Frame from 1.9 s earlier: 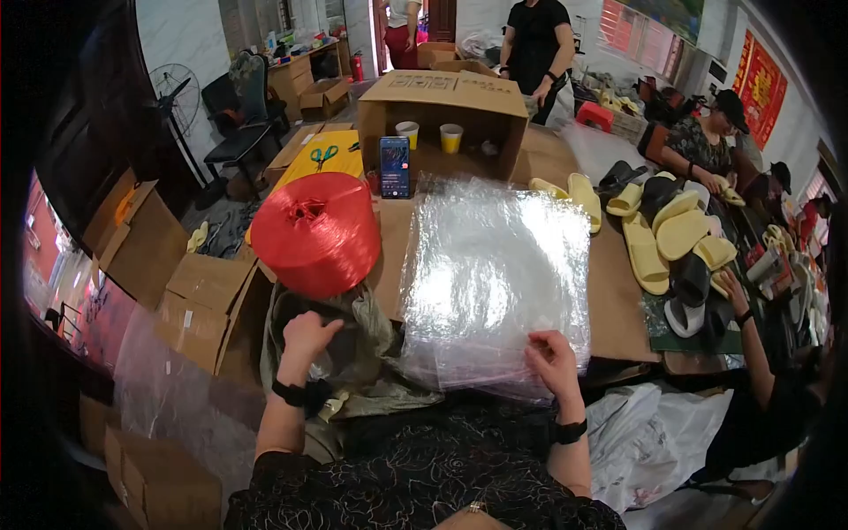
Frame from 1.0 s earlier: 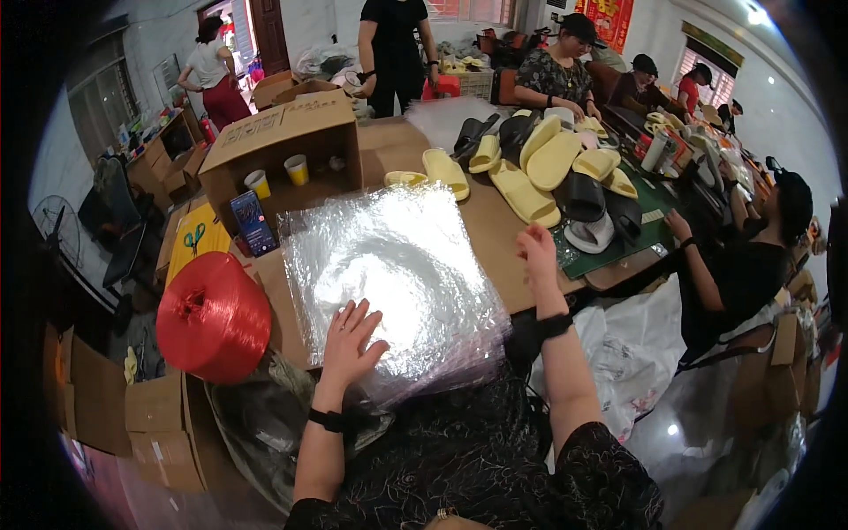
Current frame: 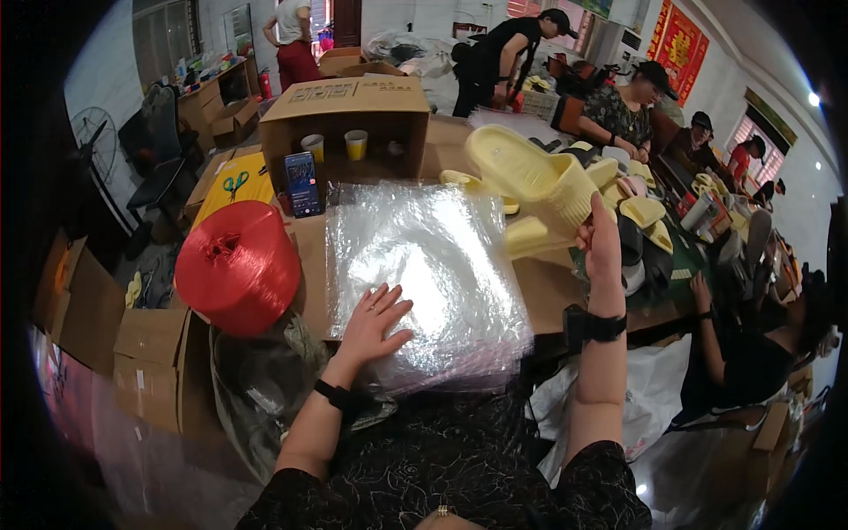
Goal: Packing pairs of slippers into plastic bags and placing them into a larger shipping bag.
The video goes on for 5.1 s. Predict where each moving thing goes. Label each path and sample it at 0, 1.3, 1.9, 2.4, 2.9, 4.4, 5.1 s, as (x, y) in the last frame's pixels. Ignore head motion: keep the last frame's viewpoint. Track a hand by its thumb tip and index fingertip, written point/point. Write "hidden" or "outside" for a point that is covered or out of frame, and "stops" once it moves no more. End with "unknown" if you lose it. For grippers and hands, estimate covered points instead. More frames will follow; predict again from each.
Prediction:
pair of yellow slippers: (533, 196) (445, 290) stops
right hand: (596, 195)/(585, 208) (466, 223)/(478, 224) (471, 238)/(476, 233) (454, 318)/(472, 296) (444, 293)/(459, 278) stops

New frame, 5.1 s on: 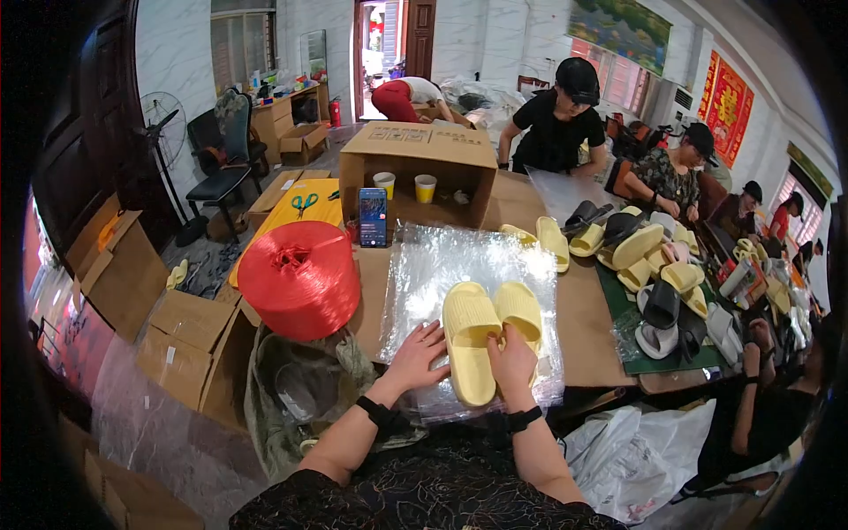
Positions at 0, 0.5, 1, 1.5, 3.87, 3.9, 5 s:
pair of yellow slippers: (493, 337) (492, 336) (491, 337) (488, 337) (538, 370) (541, 370) (572, 370)
left hand: (451, 366)/(453, 337) (450, 366)/(453, 337) (450, 367)/(452, 336) (447, 368)/(450, 339) (459, 370)/(463, 330) (460, 370)/(463, 329) (460, 349)/(473, 328)
right hand: (493, 335)/(505, 326) (490, 335)/(504, 326) (491, 336)/(504, 329) (489, 336)/(499, 329) (546, 384)/(556, 385) (547, 384)/(557, 385) (579, 380)/(585, 373)

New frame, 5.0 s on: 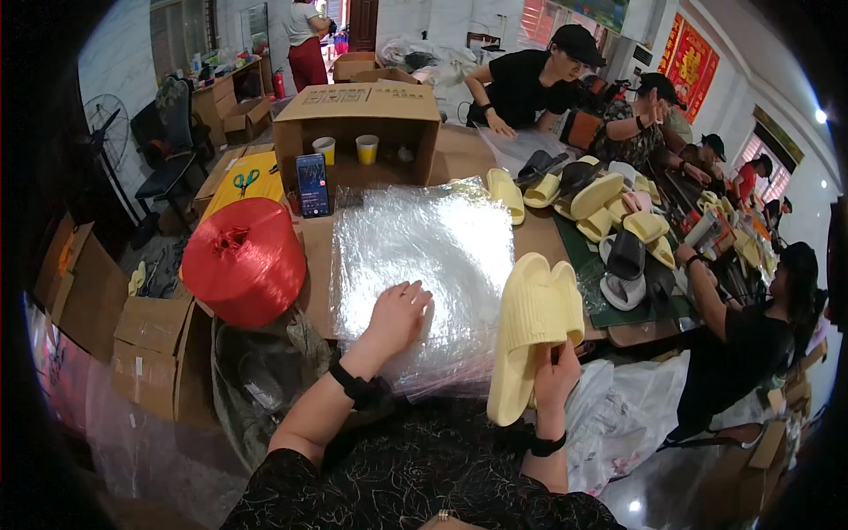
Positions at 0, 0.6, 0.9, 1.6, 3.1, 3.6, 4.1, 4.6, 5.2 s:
pair of yellow slippers: (537, 329) (481, 355) (466, 331) (441, 265) (442, 274) (442, 274) (441, 276) (445, 273) (474, 245)
clear plastic bag: (421, 278) (428, 275) (430, 283) (435, 281) (435, 285) (436, 279) (436, 281) (439, 272) (466, 251)
left hand: (416, 315)/(427, 292) (432, 299)/(445, 282) (452, 333)/(467, 315) (398, 351)/(404, 302) (367, 304)/(362, 301) (414, 325)/(422, 301) (410, 326)/(405, 286) (408, 308)/(390, 295) (426, 313)/(432, 285)
right hand: (544, 339)/(551, 331) (490, 371)/(500, 361) (468, 335)/(479, 332) (437, 309)/(449, 285) (508, 311)/(511, 322) (511, 308)/(522, 294) (465, 308)/(486, 299) (467, 309)/(487, 300) (490, 304)/(526, 286)

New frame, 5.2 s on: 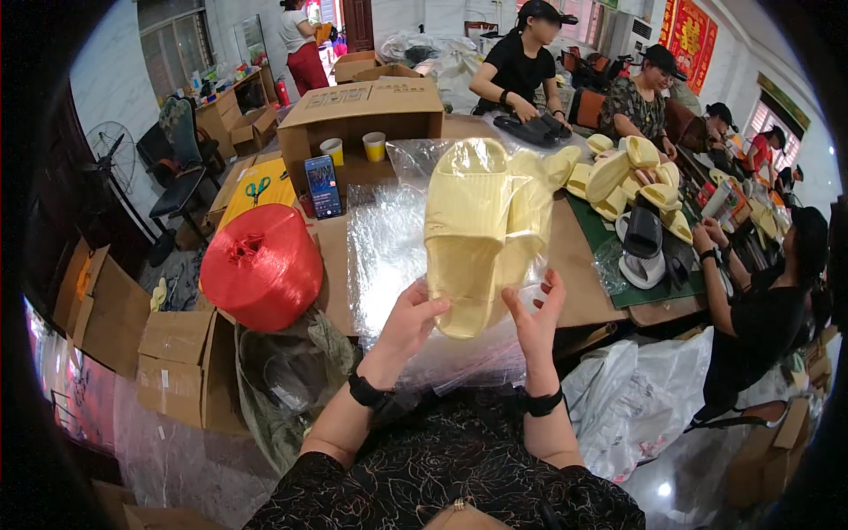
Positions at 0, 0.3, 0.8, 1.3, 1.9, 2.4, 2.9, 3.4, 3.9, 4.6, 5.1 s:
pair of yellow slippers: (488, 232) (505, 227) (415, 270) (269, 406) (313, 382) stops
pair of black slippers: (656, 240) (656, 240) (656, 240) (656, 240) (656, 240) (656, 240) (656, 240) (653, 240) (673, 213) (450, 268) (447, 270)
clear plastic bag: (480, 238) (498, 228) (407, 273) (269, 408) (313, 382) stops
left hand: (444, 304)/(448, 275) (446, 308)/(450, 275) (403, 352)/(400, 316) (241, 414)/(249, 410) (322, 411)/(321, 400) (310, 406)/(297, 404) (434, 330)/(433, 298) (432, 332)/(429, 303) (434, 329)/(431, 300) (438, 333)/(431, 303) (443, 331)/(438, 298)
right hand: (508, 291)/(544, 270) (508, 297)/(526, 271) (478, 345)/(483, 308) (481, 330)/(484, 311) (478, 332)/(480, 317) (481, 341)/(485, 316) (503, 303)/(516, 275) (629, 237)/(636, 243) (663, 223)/(663, 224) (520, 207)/(515, 202) (443, 283)/(465, 280)

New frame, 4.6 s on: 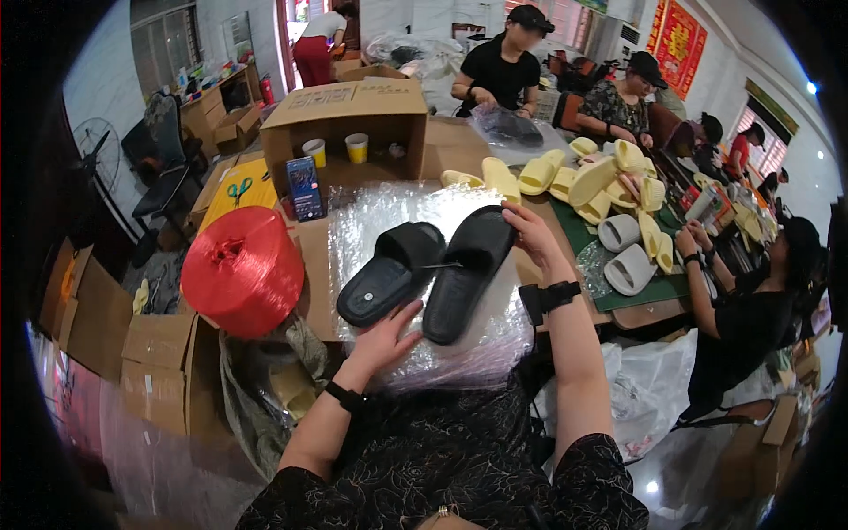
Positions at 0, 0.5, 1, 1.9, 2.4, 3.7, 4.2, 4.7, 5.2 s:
pair of black slippers: (435, 272) (432, 274) (431, 275) (434, 272) (452, 268) (432, 285) (430, 288) (427, 289) (467, 276)
left hand: (422, 337)/(415, 306) (427, 335)/(422, 301) (424, 333)/(420, 299) (353, 283)/(345, 273) (428, 336)/(425, 312) (404, 324)/(435, 326) (401, 330)/(398, 324) (393, 309)/(376, 291) (408, 331)/(394, 295)
right hand: (506, 211)/(502, 206) (427, 287)/(450, 284) (463, 314)/(496, 300) (493, 303)/(502, 297) (464, 297)/(481, 282) (458, 319)/(473, 298) (461, 314)/(467, 298) (439, 287)/(456, 276) (468, 267)/(483, 285)

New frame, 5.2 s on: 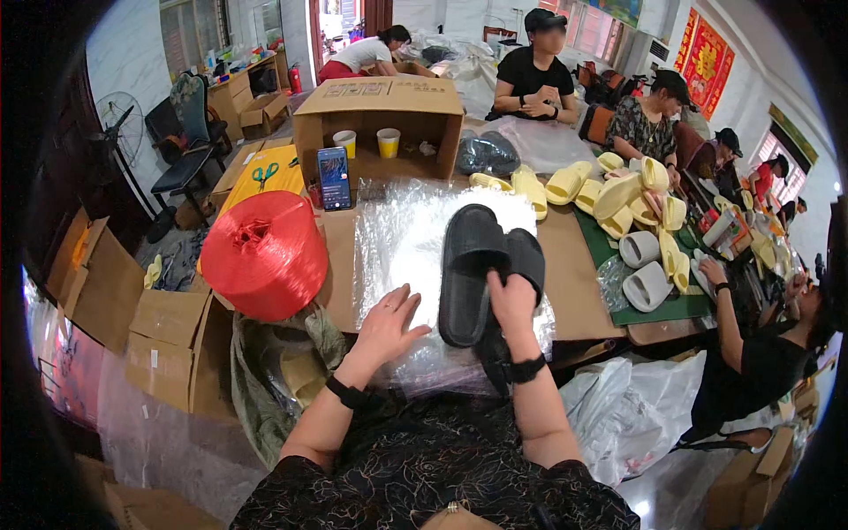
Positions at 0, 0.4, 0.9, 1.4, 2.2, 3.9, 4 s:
pair of black slippers: (490, 278) (555, 312) (567, 326) (509, 347) (467, 300) (447, 271) (449, 267)
left hand: (426, 329)/(414, 292) (425, 304)/(422, 274) (450, 315)/(447, 292) (439, 301)/(436, 295) (470, 322)/(472, 318) (427, 319)/(404, 266) (427, 318)/(404, 266)
right hand: (490, 270)/(502, 289) (567, 316)/(566, 340) (580, 328)/(574, 345) (519, 353)/(518, 346) (468, 312)/(486, 317) (477, 327)/(493, 290) (477, 325)/(496, 289)

